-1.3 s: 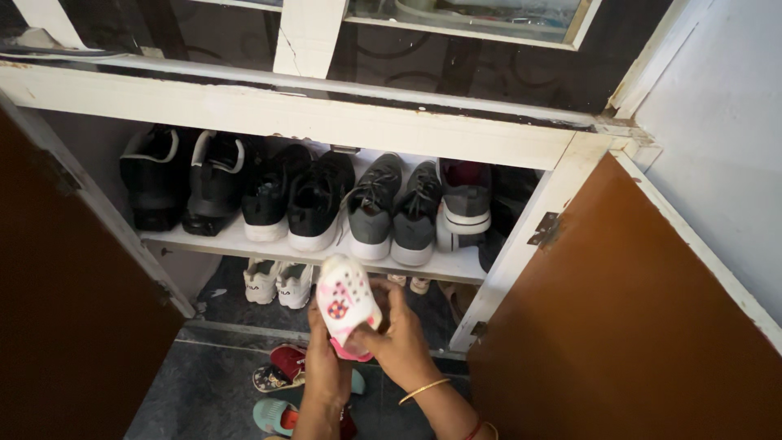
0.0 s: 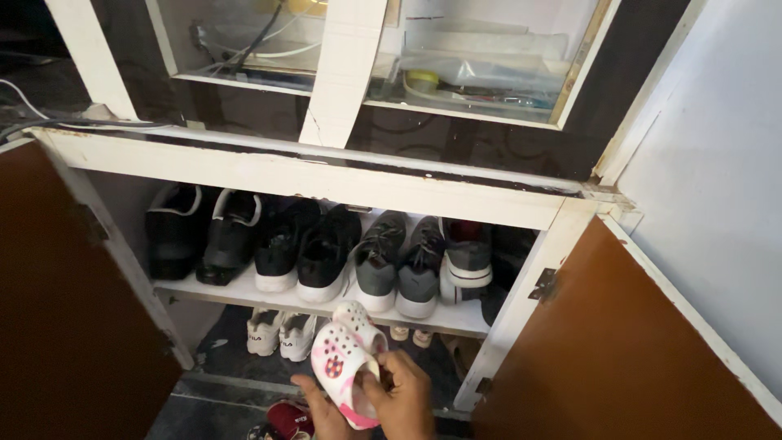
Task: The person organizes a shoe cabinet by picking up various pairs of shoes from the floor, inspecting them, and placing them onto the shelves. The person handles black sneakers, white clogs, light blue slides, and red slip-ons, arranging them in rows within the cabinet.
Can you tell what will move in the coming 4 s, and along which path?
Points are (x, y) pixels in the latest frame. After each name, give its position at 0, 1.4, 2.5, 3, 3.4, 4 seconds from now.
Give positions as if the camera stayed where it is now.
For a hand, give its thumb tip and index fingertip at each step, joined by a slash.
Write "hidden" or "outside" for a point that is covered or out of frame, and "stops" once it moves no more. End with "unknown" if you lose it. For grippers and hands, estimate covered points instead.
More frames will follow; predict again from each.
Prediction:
white and pink child's clog: (345, 374) (352, 394) (358, 327) (339, 324) stops
white and pink child's clog: (362, 330) (336, 374) hidden (368, 323) stops
light blue slip-on shoe: (346, 431) (346, 431) (346, 431) (346, 431) (347, 421) outside
left hand: (297, 380)/(351, 348) (333, 366)/(336, 367) outside outside outside outside/(285, 424)
right hand: (364, 374)/(374, 365) (354, 403)/(357, 395) (361, 312)/(367, 302) (333, 383)/(334, 377) (353, 432)/(357, 415) (332, 433)/(328, 420)

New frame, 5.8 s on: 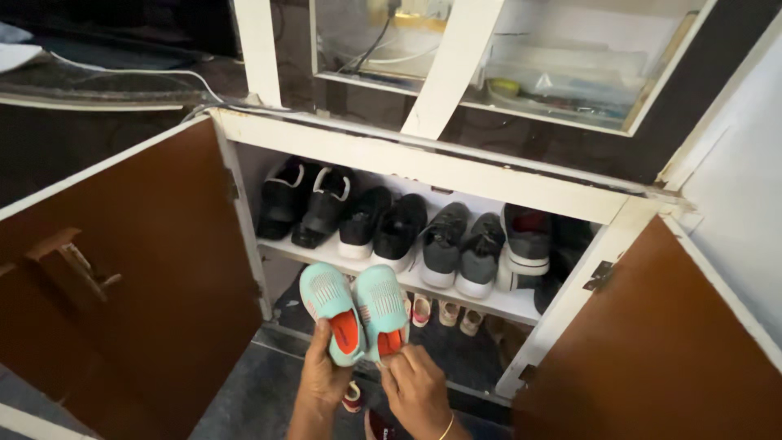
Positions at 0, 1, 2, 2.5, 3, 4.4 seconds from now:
light blue slip-on shoe: (332, 312) (336, 301) (351, 304) (355, 293) (325, 291) (353, 298)
light blue slip-on shoe: (382, 313) (361, 299) (397, 293) (388, 283) (357, 290) (387, 294)
left hand: (321, 320)/(340, 303) (328, 294)/(354, 285) (327, 301)/(346, 296) (324, 292)/(358, 283) (320, 309)/(342, 301) (350, 301)/(358, 295)
right hand: (384, 369)/(388, 366) (379, 333)/(385, 326) (414, 311)/(412, 312) (388, 320)/(393, 311) (359, 341)/(353, 317) (391, 318)/(390, 300)

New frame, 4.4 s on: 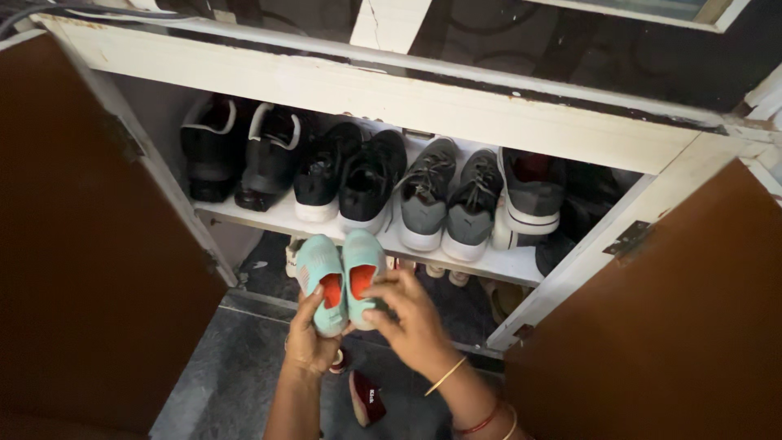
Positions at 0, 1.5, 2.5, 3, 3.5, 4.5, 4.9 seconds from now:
light blue slip-on shoe: (321, 281) (381, 271) (362, 294) (354, 304) (340, 302) (352, 317) (374, 339)
light blue slip-on shoe: (363, 276) (356, 288) (379, 278) (396, 281) (379, 285) (384, 323) (396, 334)
left hand: (316, 289)/(328, 274) (310, 287)/(347, 274) (333, 287)/(340, 283) (353, 291)/(355, 305) (345, 312)/(340, 295) (362, 312)/(314, 286) (372, 371)/(380, 344)
right hand: (367, 317)/(365, 293) (372, 315)/(379, 304) (427, 278)/(410, 284) (373, 319)/(385, 314) (370, 327)/(373, 287) (382, 364)/(370, 342) (400, 373)/(390, 357)

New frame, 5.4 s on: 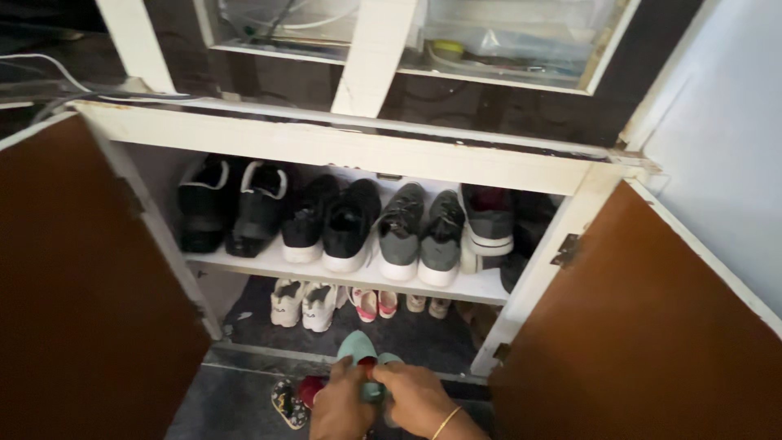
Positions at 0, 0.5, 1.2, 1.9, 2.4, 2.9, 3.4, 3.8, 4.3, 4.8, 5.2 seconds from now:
light blue slip-on shoe: (359, 362) (354, 363) (364, 347) (365, 333) (367, 322) stops
light blue slip-on shoe: (390, 363) (417, 383) (399, 350) (389, 329) (391, 324) (390, 315) stops
red child's shoe: (355, 439) (355, 439) (355, 439) (355, 439) (355, 439) (355, 439) (368, 436) outside outside outside (379, 427)
red child's shoe: (312, 391) (312, 391) (312, 391) (312, 391) (312, 391) (312, 391) (312, 391) (340, 399) (337, 405) (331, 400) (325, 394)
left hand: (372, 402)/(369, 367) (368, 399)/(365, 368) (364, 370)/(366, 363) (370, 361)/(368, 350) (376, 340)/(371, 332) (370, 359)/(352, 344) (342, 400)/(324, 402) (363, 412)/(353, 413) (364, 420)/(360, 417) (357, 407)/(342, 405) (354, 393)/(340, 398)
right hand: (390, 400)/(374, 379) (423, 375)/(409, 360) (405, 368)/(396, 362) (398, 352)/(389, 343) (400, 331)/(393, 321) (382, 346)/(377, 330) (361, 416)/(358, 401) (356, 423)/(359, 406) (355, 435)/(365, 409) (372, 419)/(376, 419) (373, 393)/(375, 390)

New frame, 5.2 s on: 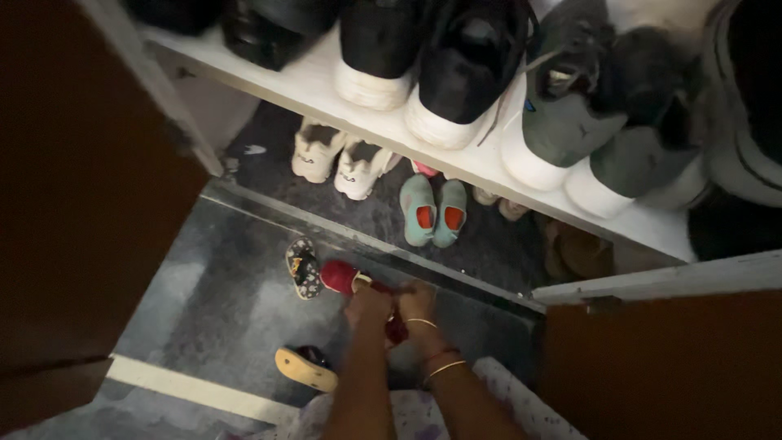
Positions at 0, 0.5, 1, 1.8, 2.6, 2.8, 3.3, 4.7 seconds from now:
red child's shoe: (393, 318) (364, 256) (430, 427) outside outside outside (384, 434) (499, 437)
red child's shoe: (346, 279) (353, 322) stops
left hand: (381, 289)/(362, 285) (366, 245)/(333, 243) (399, 314)/(368, 264) (428, 317)/(397, 249) (383, 427)/(349, 326) (372, 398)/(336, 306) (411, 388)/(352, 286) (463, 373)/(461, 265)
right hand: (401, 290)/(403, 285) (391, 261)/(393, 239) (470, 401)/(497, 368) outside/(514, 429) outside outside (425, 363)/(429, 338) (512, 339)/(490, 335)

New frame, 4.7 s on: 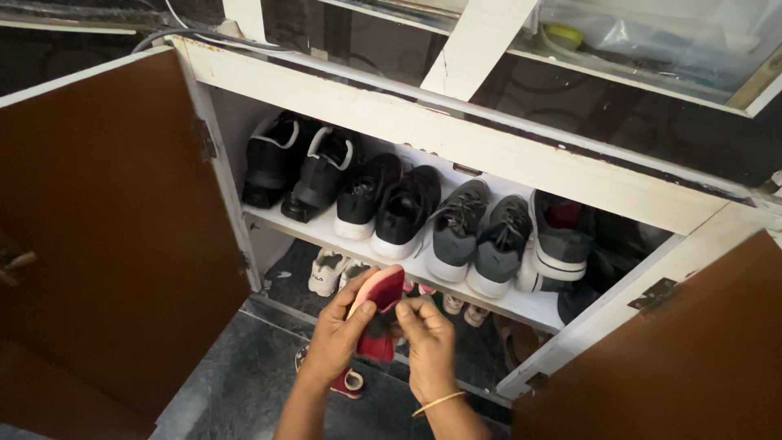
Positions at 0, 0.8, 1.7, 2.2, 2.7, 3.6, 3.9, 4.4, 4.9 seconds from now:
red child's shoe: (379, 313) (384, 319) (387, 309) (390, 308) (384, 340) (384, 312) (384, 343) (379, 359) (382, 361)
left hand: (372, 304)/(375, 273) (388, 314)/(371, 279) (364, 297)/(364, 286) (386, 323)/(379, 283) (366, 308)/(357, 308) (353, 303)/(356, 318) (344, 311)/(339, 328) (354, 313)/(350, 331) (367, 320)/(373, 322)
right hand: (402, 306)/(395, 309) (405, 304)/(411, 302) (408, 299)/(411, 300) (410, 306)/(408, 305) (405, 307)/(405, 300) (389, 320)/(395, 318) (412, 310)/(413, 296) (387, 330)/(389, 319) (392, 323)/(386, 330)

